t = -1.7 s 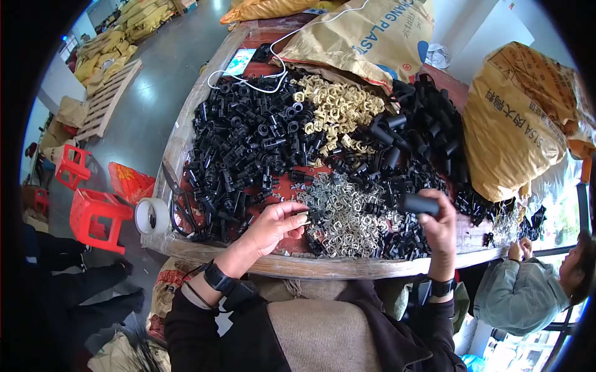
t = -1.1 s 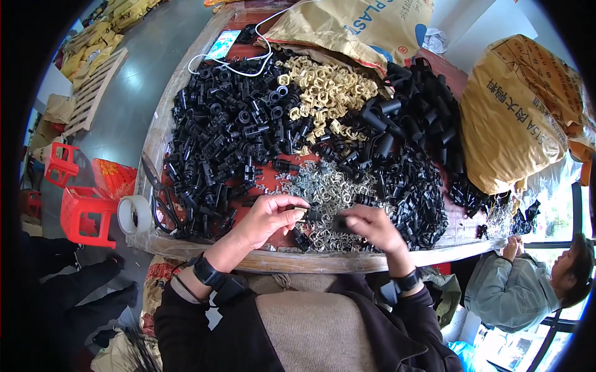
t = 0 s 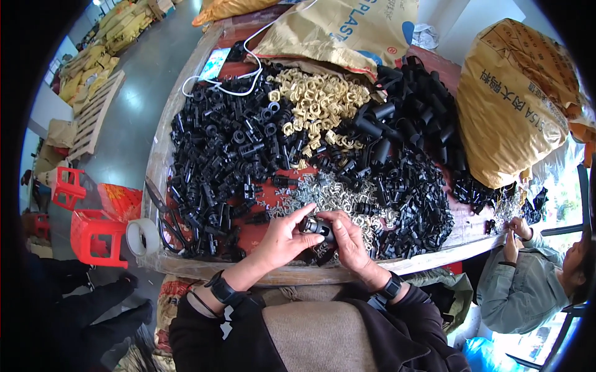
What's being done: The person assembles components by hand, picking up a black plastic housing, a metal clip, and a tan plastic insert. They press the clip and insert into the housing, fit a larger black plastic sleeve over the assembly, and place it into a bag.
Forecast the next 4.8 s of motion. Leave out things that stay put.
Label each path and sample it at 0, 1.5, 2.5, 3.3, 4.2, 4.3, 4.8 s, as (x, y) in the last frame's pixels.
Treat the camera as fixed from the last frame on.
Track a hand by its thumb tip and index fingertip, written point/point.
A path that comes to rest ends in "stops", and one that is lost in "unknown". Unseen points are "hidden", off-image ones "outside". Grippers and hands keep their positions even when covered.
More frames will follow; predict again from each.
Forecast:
black plastic housing: (258, 218) hidden (263, 222) (271, 223) (299, 218) stops
left hand: (317, 238)/(313, 206) (285, 232)/(285, 210) (252, 213)/(259, 211) (277, 231)/(281, 229) (308, 219)/(308, 224) (311, 219)/(310, 224) (317, 226)/(316, 233)
right hand: (333, 223)/(322, 217) (452, 276)/(456, 275) (351, 227)/(348, 224) (311, 232)/(312, 226) (323, 226)/(322, 221) (322, 229)/(321, 224) (325, 234)/(324, 232)

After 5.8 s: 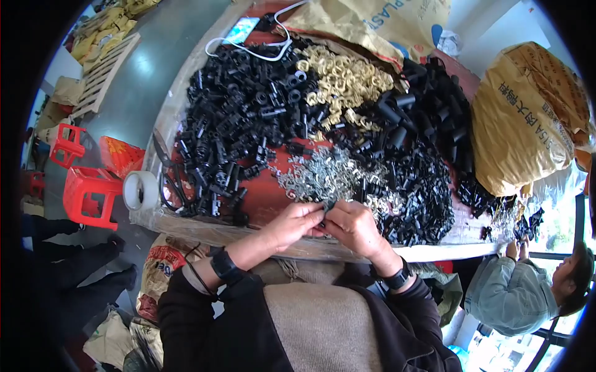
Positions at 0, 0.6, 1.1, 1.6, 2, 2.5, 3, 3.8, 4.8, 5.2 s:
black plastic housing: (325, 210) (317, 195) (316, 196) (331, 200) (335, 202) (336, 204) (336, 197) (336, 205) (330, 201) (336, 210)
left hand: (322, 211)/(331, 211) (311, 194)/(319, 194) (308, 196)/(313, 195) (322, 199)/(327, 200) (326, 200)/(333, 202) (327, 202)/(334, 204) (325, 199)/(331, 196) (324, 208)/(332, 203) (320, 205)/(326, 200) (325, 210)/(333, 208)
right hand: (329, 224)/(333, 221) (345, 217)/(346, 209) (355, 207)/(356, 203) (355, 203)/(349, 197) (355, 207)/(348, 200) (360, 203)/(356, 205) (347, 211)/(343, 211) (350, 209)/(346, 212) (349, 213)/(349, 215) (345, 219)/(348, 217)

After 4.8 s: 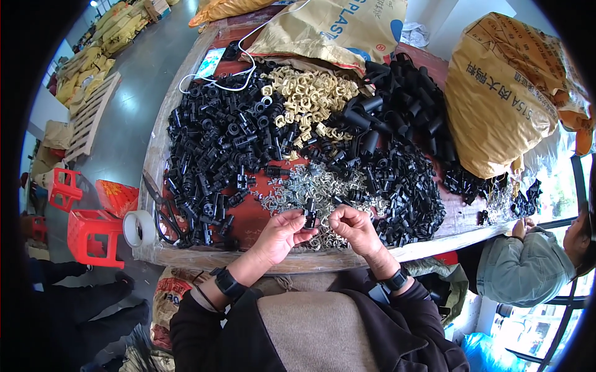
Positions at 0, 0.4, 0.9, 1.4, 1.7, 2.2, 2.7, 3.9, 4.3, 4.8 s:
black plastic housing: (310, 215) (317, 222) (318, 223) (318, 220) (309, 216) (300, 210) (301, 212) (302, 204) (307, 210) (308, 211)
left hand: (301, 220)/(306, 214) (306, 223)/(314, 220) (310, 229)/(317, 224) (311, 227)/(318, 225) (302, 225)/(308, 223) (295, 219)/(302, 216) (297, 221)/(301, 218) (294, 216)/(299, 211) (297, 220)/(305, 219) (301, 220)/(308, 221)
right hand: (330, 223)/(331, 225) (326, 229)/(329, 227) (327, 235)/(328, 232) (324, 230)/(328, 227) (318, 221)/(320, 215) (317, 146)/(312, 137) (330, 175)/(326, 168) (313, 210)/(311, 209) (316, 215)/(319, 214) (381, 233)/(384, 227)

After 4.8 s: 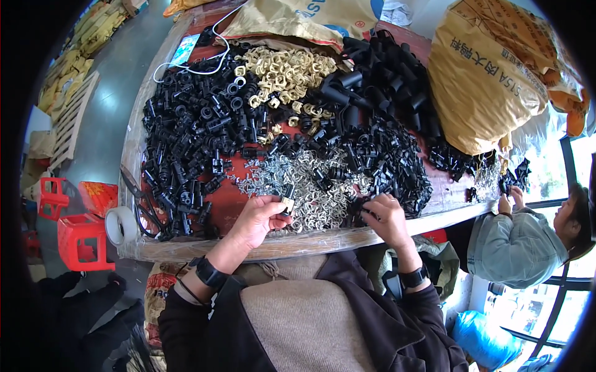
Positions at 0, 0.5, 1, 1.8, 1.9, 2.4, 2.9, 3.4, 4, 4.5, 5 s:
black plastic housing: (287, 193) (285, 194) (287, 194) (293, 192) (294, 192) (300, 202) (290, 183) (282, 175) (291, 194) (291, 201) (287, 193)
tan plastic insert: (288, 205) (284, 205) (289, 204) (293, 199) (293, 198) (290, 195) (287, 192) (279, 186) (281, 195) (287, 200) hidden
small black plastic piece: hidden hidden (321, 195) (296, 206) (296, 206) hidden hidden hidden hidden hidden hidden
black plastic sleeve: hidden hidden hidden (352, 117) (352, 117) (352, 117) (353, 111) (354, 106) (417, 143) (306, 202) (303, 197)
left hand: (281, 203)/(288, 204) (279, 203)/(286, 203) (282, 203)/(289, 202) (287, 201)/(292, 200) (288, 201)/(294, 201) (292, 201)/(302, 203) (281, 191)/(290, 196) (273, 184)/(280, 177) (280, 195)/(287, 188) (289, 200)/(292, 192) (292, 197)/(296, 185)
right hand: (366, 213)/(368, 207) (363, 188)/(363, 186) (325, 195)/(320, 187) (302, 206)/(298, 200) (300, 205)/(298, 196) (301, 212)/(303, 193) (330, 131)/(332, 120) (350, 114)/(360, 100) (427, 140)/(413, 130) (303, 216)/(302, 192) (297, 213)/(297, 184)

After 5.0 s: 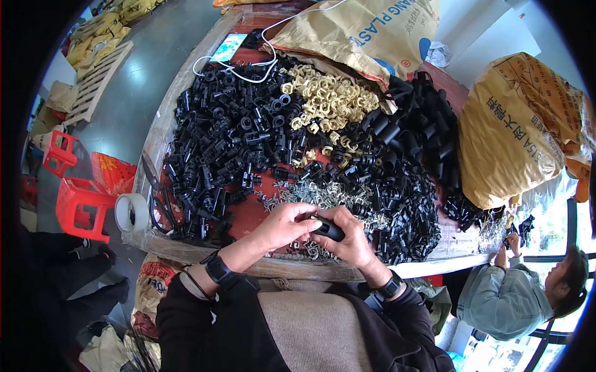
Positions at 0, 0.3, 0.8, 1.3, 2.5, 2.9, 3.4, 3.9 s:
black plastic sleeve: (328, 229) (338, 249) (409, 245) hidden hidden hidden hidden hidden
black plastic housing: (284, 174) (284, 174) (284, 174) (286, 177) (257, 217) (254, 215) (260, 216) (266, 216)
left hand: (316, 225)/(320, 214) (324, 228)/(326, 206) (308, 224)/(307, 204) (284, 184)/(284, 166) (270, 226)/(269, 223) (266, 222)/(266, 215) (272, 222)/(270, 217) (279, 224)/(279, 219)
right hand: (319, 241)/(323, 214) (331, 273)/(317, 222) (402, 245)/(411, 236) (426, 273)/(432, 269) (297, 235)/(297, 231) (279, 224)/(281, 219) (276, 230)/(278, 224) (298, 226)/(298, 221)

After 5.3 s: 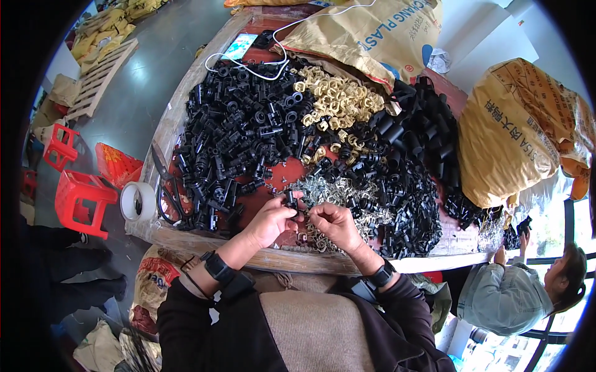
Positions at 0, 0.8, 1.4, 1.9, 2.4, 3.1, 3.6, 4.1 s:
black plastic housing: (292, 205) (308, 211) (306, 215) stops
left hand: (295, 206)/(302, 200) (297, 214)/(308, 208) (304, 223)/(313, 218) (306, 224)/(314, 220) (300, 219)/(310, 216) (301, 223)/(310, 220) stops
right hand: (312, 216)/(312, 217) (314, 221)/(314, 217) (310, 226)/(314, 224) (310, 226)/(314, 224) (312, 223)/(313, 219) (316, 243)/(312, 231) (318, 245)/(311, 223) (316, 253)/(309, 227)

